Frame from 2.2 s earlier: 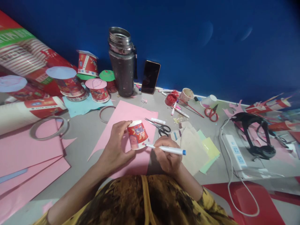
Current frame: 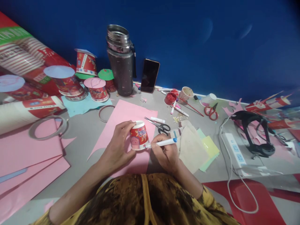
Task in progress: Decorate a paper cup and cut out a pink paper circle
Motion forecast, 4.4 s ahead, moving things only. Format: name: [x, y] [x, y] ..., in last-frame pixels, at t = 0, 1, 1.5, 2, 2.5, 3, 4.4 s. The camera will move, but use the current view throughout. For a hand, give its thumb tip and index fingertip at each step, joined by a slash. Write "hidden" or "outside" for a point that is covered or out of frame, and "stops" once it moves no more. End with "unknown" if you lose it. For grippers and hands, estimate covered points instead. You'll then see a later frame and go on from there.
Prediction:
left hand: [133, 143]/[137, 123] [133, 144]/[137, 123] [132, 144]/[137, 123] [133, 144]/[137, 123] [133, 144]/[138, 124] [133, 145]/[138, 125] [131, 150]/[138, 125]

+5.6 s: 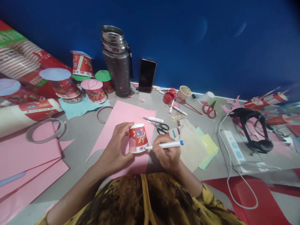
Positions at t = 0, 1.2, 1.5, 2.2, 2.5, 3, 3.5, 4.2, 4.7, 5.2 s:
red and white paper cup: [138, 138] [139, 139] [138, 138] [137, 136] [126, 123] [126, 101] [125, 105] [133, 109] [135, 111] [144, 121]
white marker with blue end: [166, 145] [167, 145] [172, 141] [161, 137] [157, 134] [156, 116] [160, 119] [158, 117] [160, 115] [160, 115]
left hand: [129, 149]/[135, 124] [129, 149]/[135, 124] [131, 147]/[134, 123] [136, 153]/[135, 123] [113, 120]/[133, 122] [112, 99]/[133, 104] [117, 103]/[131, 107] [136, 119]/[130, 101] [136, 120]/[132, 100] [142, 134]/[143, 109]
right hand: [154, 145]/[153, 149] [154, 144]/[155, 149] [160, 137]/[157, 134] [155, 133]/[151, 127] [152, 131]/[148, 125] [154, 115]/[151, 109] [157, 115]/[154, 112] [160, 115]/[154, 111] [162, 116]/[156, 112] [149, 132]/[151, 104]

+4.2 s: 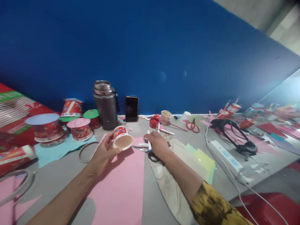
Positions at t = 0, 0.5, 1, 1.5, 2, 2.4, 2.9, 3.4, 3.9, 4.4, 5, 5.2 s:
red and white paper cup: [122, 138] [124, 140] [134, 147] [132, 148] [126, 143] [125, 142] [127, 143] [127, 148] stops
white marker with red tip: [167, 132] [167, 132] [167, 132] [167, 132] [162, 131] [157, 131] [151, 138] [152, 153] [149, 157] stops
left hand: [125, 147]/[119, 131] [126, 148]/[121, 130] [133, 162]/[132, 135] [134, 159]/[131, 137] [131, 153]/[124, 131] [131, 149]/[122, 131] [130, 153]/[124, 134] [132, 158]/[128, 136] [134, 159]/[126, 138] stops
right hand: [150, 141]/[144, 138] [153, 140]/[146, 138] [140, 160]/[138, 128] [147, 144]/[143, 129] [164, 130]/[162, 129] [154, 133]/[151, 127] [151, 134]/[147, 134] [145, 153]/[144, 155] [141, 157]/[139, 159] stops

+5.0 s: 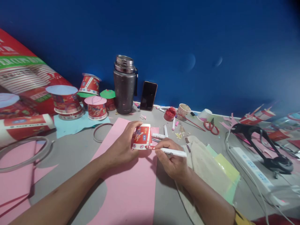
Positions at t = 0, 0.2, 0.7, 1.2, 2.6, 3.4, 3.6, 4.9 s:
white marker with red tip: [169, 151] [169, 151] [169, 151] [168, 151] [173, 148] [171, 145] [170, 146] [168, 148]
right hand: [158, 149]/[156, 151] [158, 149]/[157, 151] [159, 148]/[157, 151] [158, 148]/[157, 152] [162, 146]/[160, 149] [161, 144]/[159, 145] [160, 146]/[158, 146] [156, 146]/[156, 148]

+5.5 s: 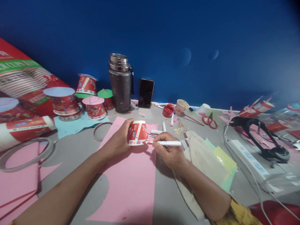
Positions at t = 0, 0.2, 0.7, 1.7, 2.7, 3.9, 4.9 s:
white marker with red tip: [165, 143] [164, 143] [164, 142] [166, 142] [166, 143] [171, 136] [166, 145]
right hand: [154, 142]/[154, 145] [154, 142]/[154, 144] [154, 142]/[154, 144] [156, 141]/[156, 144] [155, 142]/[155, 145] [159, 136]/[159, 135] [155, 141]/[155, 140]

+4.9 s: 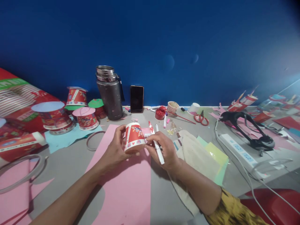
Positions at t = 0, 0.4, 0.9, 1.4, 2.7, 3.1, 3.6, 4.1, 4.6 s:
white marker with red tip: [157, 148] [155, 149] [164, 146] [160, 148] [161, 147] [160, 148] [161, 147] [160, 147] [163, 146]
left hand: [141, 150]/[129, 128] [141, 152]/[133, 125] [138, 149]/[133, 126] stops
right hand: [146, 145]/[145, 144] [149, 145]/[144, 146] [155, 143]/[152, 143] [151, 147]/[152, 150] [152, 146]/[153, 150] [151, 146]/[153, 150] [152, 146]/[153, 150] stops

